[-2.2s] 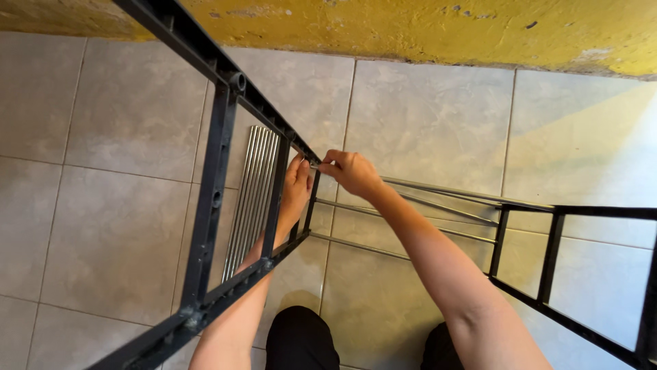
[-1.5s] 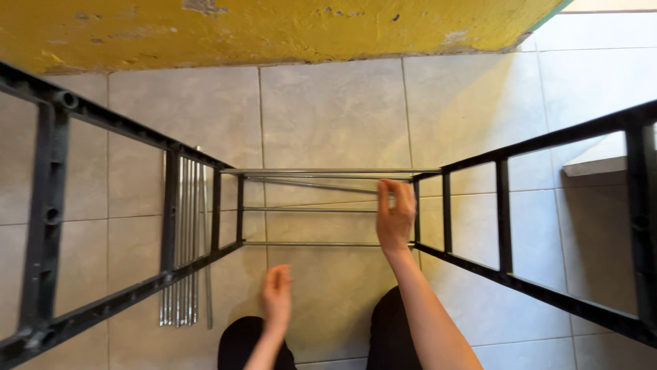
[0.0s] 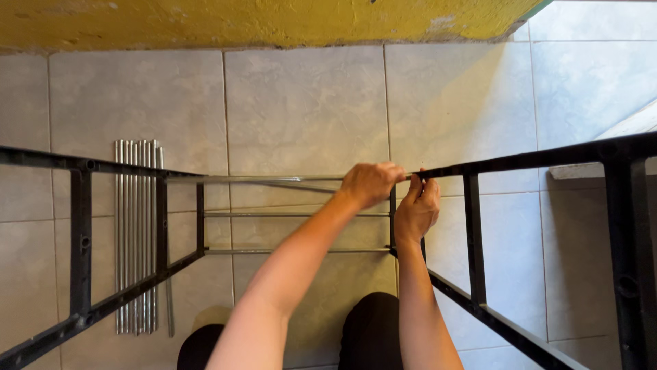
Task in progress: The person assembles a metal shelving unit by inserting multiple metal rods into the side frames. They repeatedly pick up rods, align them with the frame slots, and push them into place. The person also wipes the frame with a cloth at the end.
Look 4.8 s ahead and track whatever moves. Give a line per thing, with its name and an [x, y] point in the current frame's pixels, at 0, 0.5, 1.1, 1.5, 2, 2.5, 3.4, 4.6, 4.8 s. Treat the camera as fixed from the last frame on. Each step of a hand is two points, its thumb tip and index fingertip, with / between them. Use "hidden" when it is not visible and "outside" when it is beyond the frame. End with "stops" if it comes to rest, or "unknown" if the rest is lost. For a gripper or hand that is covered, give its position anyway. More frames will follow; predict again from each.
black plastic side frame: [529, 247] [529, 246] [527, 246] [527, 240] [487, 171] stops
silver metal rod: [293, 179] [292, 189] [289, 192] [288, 196] [277, 256] outside outside [142, 240] [134, 245]
left hand: [401, 179]/[397, 178] [395, 184]/[396, 178] [396, 183]/[394, 178] [395, 193]/[396, 185] [387, 271]/[408, 266] outside outside [167, 276]/[161, 266] [164, 279]/[156, 267]
right hand: [416, 177]/[421, 173] [416, 176]/[420, 173] [415, 178]/[420, 173] [415, 178]/[420, 176] [412, 192]/[430, 185] [316, 286]/[299, 275] [180, 346]/[176, 326] [179, 237]/[180, 219] [178, 247]/[173, 236]

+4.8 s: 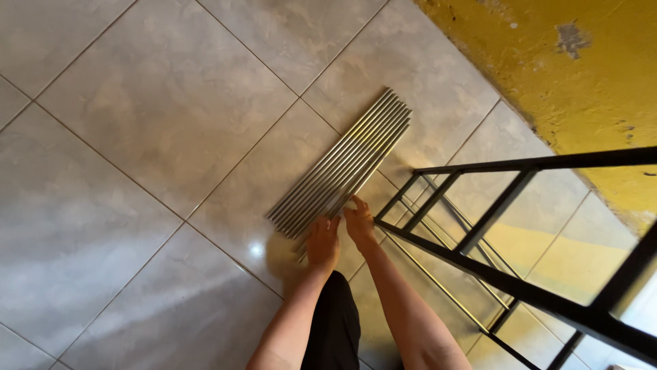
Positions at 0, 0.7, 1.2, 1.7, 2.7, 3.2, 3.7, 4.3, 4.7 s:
black plastic side frame: [498, 211] [498, 211] [498, 211] [498, 211] [447, 192] [455, 194] [432, 192] [438, 185] [435, 184]
silver metal rod: [352, 193] [345, 228] [345, 228] hidden hidden hidden hidden hidden hidden
silver metal rod: [472, 228] [472, 228] [472, 228] [472, 228] [464, 269] [473, 271] [484, 269] [478, 274] [488, 264]
left hand: [333, 232]/[337, 219] [410, 319]/[410, 303] [428, 283]/[431, 264] [423, 237]/[413, 203] [418, 241]/[412, 205] [418, 242]/[413, 206] [409, 206]/[399, 200] stops
right hand: [345, 210]/[346, 198] [414, 298]/[410, 287] [451, 283]/[451, 278] [437, 237]/[447, 225] [428, 221]/[426, 222] [427, 220]/[426, 218] [432, 215]/[435, 209] [425, 211]/[422, 213] [427, 209]/[427, 208]

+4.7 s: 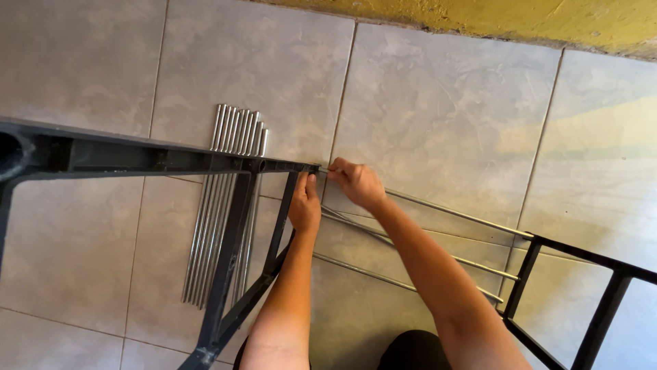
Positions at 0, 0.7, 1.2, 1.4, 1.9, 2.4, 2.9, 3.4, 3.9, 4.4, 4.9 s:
black plastic side frame: [174, 231] [181, 233] [184, 253] [198, 235] [186, 239] [186, 231] [186, 235] [183, 240] [194, 237] [200, 256] [185, 256]
silver metal rod: [423, 202] [425, 202] [426, 207] [425, 205] [420, 207] [415, 197] [415, 197] [413, 193] [419, 194] [417, 206] [418, 194]
left hand: [313, 178]/[308, 172] [315, 179]/[311, 174] [314, 179]/[312, 176] [311, 180]/[308, 175] [310, 179]/[307, 175] [305, 176]/[305, 183] [302, 175]/[307, 188] [297, 175]/[302, 172] [301, 174]/[303, 172] [310, 167]/[308, 163] [309, 167]/[308, 171]
right hand: [330, 175]/[334, 171] [330, 176]/[332, 171] [327, 173]/[331, 173] [330, 181]/[325, 172] [323, 172]/[327, 177] [317, 218]/[318, 210] [313, 211]/[319, 209] [321, 183]/[316, 169] [314, 169]/[321, 166] [318, 184]/[317, 179] [317, 158]/[325, 160]

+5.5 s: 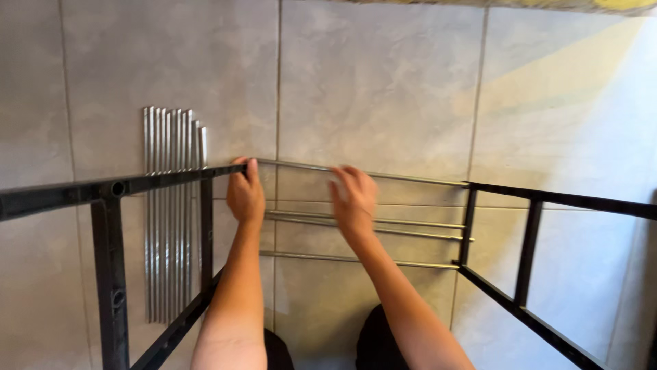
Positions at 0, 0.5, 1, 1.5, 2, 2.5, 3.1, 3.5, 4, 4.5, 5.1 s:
black plastic side frame: [115, 267] [278, 197] stops
black plastic side frame: [560, 267] [599, 276] [591, 258] [597, 253] [596, 252] [598, 251] [594, 251] [591, 251] [592, 258] [571, 253] [576, 280]
silver metal rod: [359, 173] [359, 173] [344, 161] [341, 158] [342, 165] [340, 167] [342, 169] [337, 159] [329, 164] [327, 180] [330, 216]
left hand: [252, 160]/[245, 158] [350, 197]/[341, 177] [452, 164]/[453, 159] [451, 162]/[445, 165] [445, 166]/[444, 164] [447, 166]/[445, 164] [444, 169]/[442, 163] [441, 158]/[439, 161] [432, 163]/[429, 167] [408, 199]/[418, 193] [400, 275]/[415, 273]
right hand: [334, 182]/[337, 169] [475, 172]/[483, 171] [462, 169]/[472, 157] [469, 158]/[469, 157] [473, 161]/[467, 159] [468, 163]/[470, 158] [467, 162]/[471, 157] [468, 164]/[468, 158] [466, 165]/[465, 158] [458, 170]/[466, 166] [428, 213]/[444, 201]

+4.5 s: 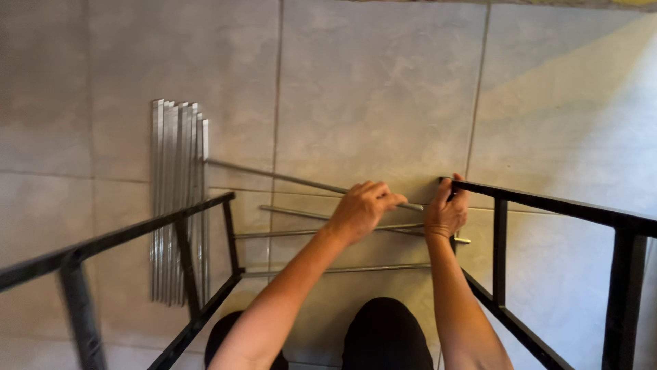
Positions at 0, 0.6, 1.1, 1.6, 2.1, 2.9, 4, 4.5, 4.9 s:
black plastic side frame: [123, 293] [123, 293] [123, 293] [123, 293] [53, 165] [60, 182] [73, 179] [49, 216] [49, 216]
black plastic side frame: [554, 272] [541, 148] stops
silver metal rod: [313, 184] [309, 226] [301, 246] [305, 275] [343, 262] [384, 201] [327, 146] [283, 232] [227, 286]
left hand: [390, 206]/[401, 201] [374, 285]/[389, 283] [336, 337]/[348, 333] [219, 323]/[196, 320] [200, 284]/[203, 277] [200, 237]/[205, 231] [211, 180]/[187, 165] [262, 266]/[263, 256] [202, 323]/[205, 312]
right hand: [447, 179]/[457, 175] [414, 222]/[431, 210] [320, 270]/[314, 251] [310, 311]/[307, 290] [340, 296]/[346, 281] [385, 247]/[392, 236] [314, 187]/[321, 176] [273, 265]/[269, 262] [207, 323]/[209, 323]

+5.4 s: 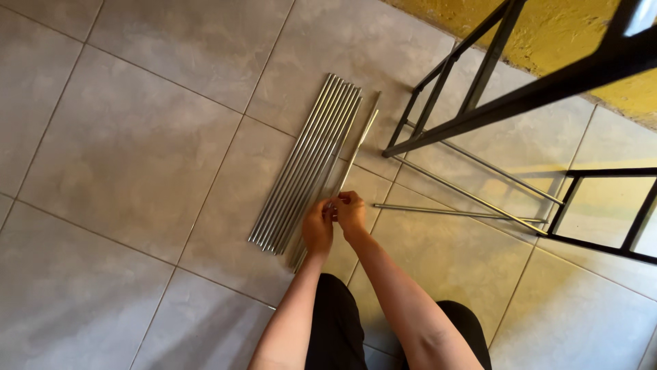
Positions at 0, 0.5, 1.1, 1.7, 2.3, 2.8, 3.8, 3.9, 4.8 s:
black plastic side frame: [493, 72] [493, 72] [493, 72] [493, 72] [493, 72] [493, 72] [496, 76] [493, 76] [447, 96]
silver metal rod: [341, 185] [338, 181] [330, 175] [330, 175] [330, 175] hidden hidden hidden hidden
silver metal rod: [459, 213] [465, 216] [460, 210] [358, 232] [347, 194] [352, 183] [422, 158] stops
silver metal rod: [467, 194] [467, 194] [467, 194] [467, 194] [467, 194] [467, 194] [465, 207] [466, 208] [461, 218]
left hand: [329, 209]/[331, 199] [330, 204]/[332, 191] [421, 216]/[427, 199] [338, 247]/[339, 237] [336, 218]/[335, 213] [352, 209]/[348, 196] [396, 155]/[393, 150] [396, 155]/[392, 151] [377, 164]/[381, 167]
right hand: [334, 197]/[337, 196] [378, 211]/[381, 211] [446, 205]/[447, 213] [354, 229]/[354, 230] [342, 201]/[350, 194] [354, 205]/[355, 198] [415, 166]/[418, 166] [415, 166]/[418, 167] [421, 180]/[420, 179]

